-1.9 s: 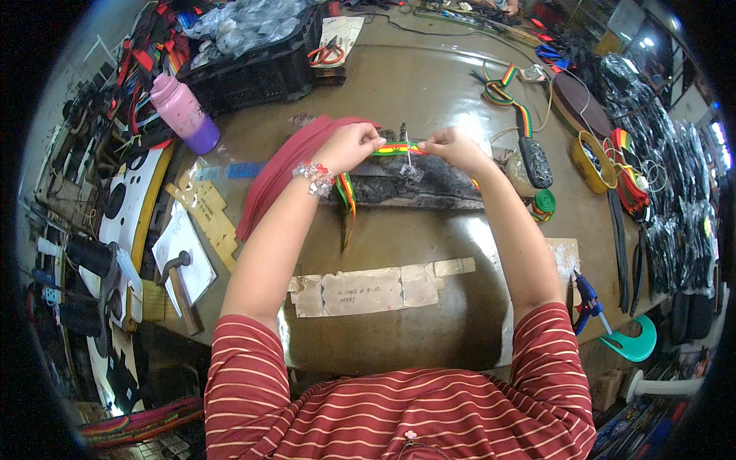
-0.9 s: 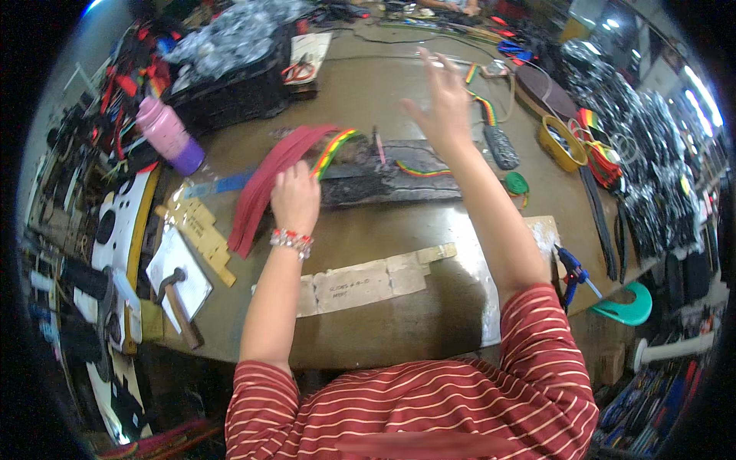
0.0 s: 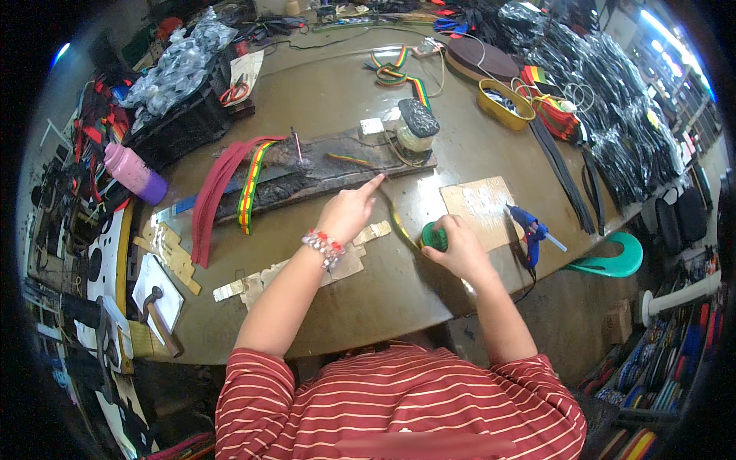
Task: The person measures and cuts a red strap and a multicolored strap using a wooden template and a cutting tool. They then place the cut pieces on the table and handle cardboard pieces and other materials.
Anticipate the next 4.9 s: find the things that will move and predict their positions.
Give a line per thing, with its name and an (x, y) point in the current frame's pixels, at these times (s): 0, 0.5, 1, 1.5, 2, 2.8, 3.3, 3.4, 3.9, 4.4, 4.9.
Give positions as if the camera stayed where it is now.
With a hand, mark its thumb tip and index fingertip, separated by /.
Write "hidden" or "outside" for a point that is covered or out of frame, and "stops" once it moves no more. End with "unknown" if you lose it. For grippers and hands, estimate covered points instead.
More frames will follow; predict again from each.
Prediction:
roll of red-yellow-green webbing: (434, 237) (429, 257) (428, 261) (422, 261) (421, 264) (354, 216) (359, 216) (360, 216) (357, 219) stops
left hand: (373, 201)/(379, 180) (389, 205)/(380, 204) (395, 210)/(388, 205) (404, 225)/(390, 227) (439, 243)/(430, 240) (344, 228)/(342, 221) (347, 226)/(345, 219) (347, 227)/(345, 219) (346, 227)/(346, 220) (346, 228)/(350, 218) (345, 228)/(352, 218)
right hand: (428, 246)/(439, 223) (439, 264)/(433, 255) (442, 276)/(433, 263) (432, 273)/(424, 259) (425, 285)/(427, 271) (420, 115)/(419, 111) (386, 183)/(382, 180) (375, 204)/(372, 202) (366, 212)/(369, 209) stops

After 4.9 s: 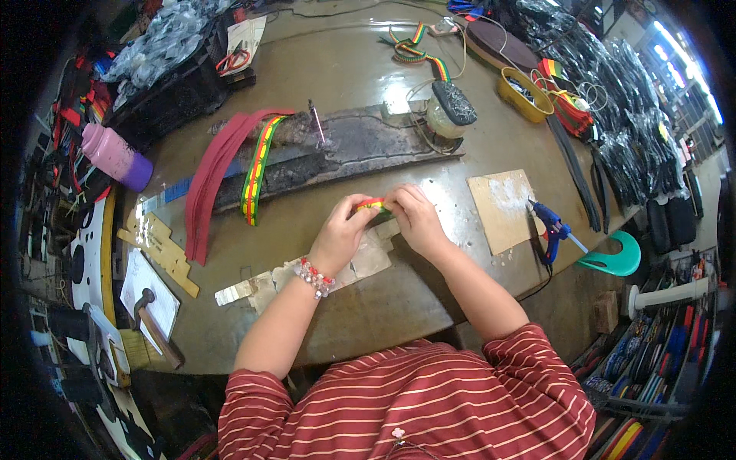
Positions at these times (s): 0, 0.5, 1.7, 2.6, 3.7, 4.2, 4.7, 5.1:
short red-yellow-green strap: (255, 168) (255, 168) (255, 168) (255, 168) (255, 168) (255, 168) (255, 168) (266, 135)
bunch of dark red straps: (210, 172) (210, 172) (210, 172) (210, 172) (339, 342) (359, 304) (350, 301) (350, 301)
left hand: (367, 218)/(376, 208) (361, 221)/(367, 205) (356, 222)/(355, 202) (288, 219)/(275, 203) (332, 313)/(336, 297) (327, 311)/(342, 278) (281, 199)/(273, 190) (269, 149)/(261, 146)
right hand: (391, 202)/(393, 197) (389, 218)/(386, 195) outside (352, 300)/(342, 259) (360, 334)/(344, 280) (410, 275)/(388, 254) (403, 122)/(396, 111) (378, 121)/(369, 100)

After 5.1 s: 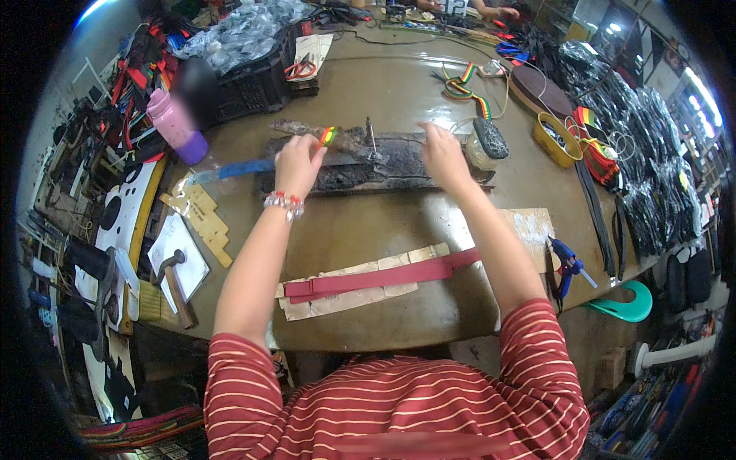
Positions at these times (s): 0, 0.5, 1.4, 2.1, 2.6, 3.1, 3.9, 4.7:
short red-yellow-green strap: (325, 139) (380, 272) (366, 222) (362, 228) (365, 225) (364, 229) (364, 229) hidden
short dark red strap: hidden hidden hidden hidden hidden hidden (388, 262) (374, 232)
left hand: (325, 153)/(318, 149) (354, 258)/(358, 250) (341, 224)/(344, 215) (312, 239)/(310, 224) (307, 233)/(306, 226) (344, 268)/(344, 248) (370, 274)/(367, 254) (348, 238)/(344, 228)
right hand: (423, 146)/(418, 126) (382, 277)/(369, 234) (389, 227)/(391, 219) (425, 226)/(425, 216) (429, 221)/(429, 215) (423, 266)/(419, 251) (417, 264)/(411, 240) (402, 232)/(403, 223)

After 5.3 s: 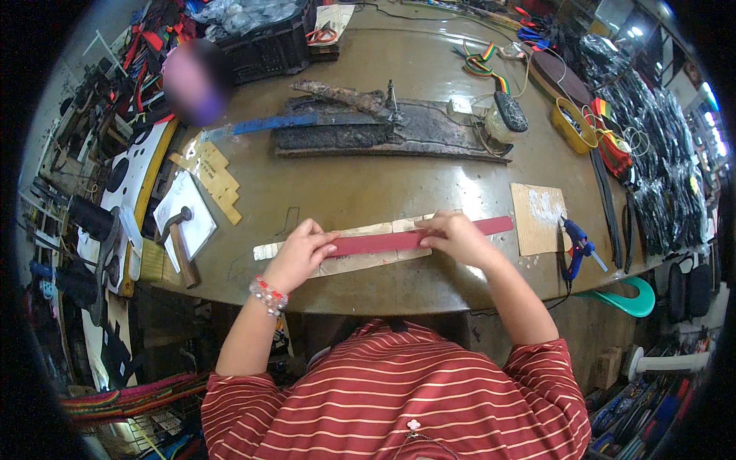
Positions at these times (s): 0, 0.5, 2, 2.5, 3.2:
bunch of dark red straps: (385, 242) (396, 241) (620, 249) (615, 246) (612, 249)
left hand: (333, 246)/(336, 233) (363, 254)/(365, 230) (360, 209)/(370, 188) (364, 226)/(373, 211) (360, 231)/(366, 222)
right hand: (428, 243)/(419, 224) (413, 249)/(413, 232) (621, 249)/(620, 243) (622, 240)/(624, 237) (631, 240)/(632, 239)

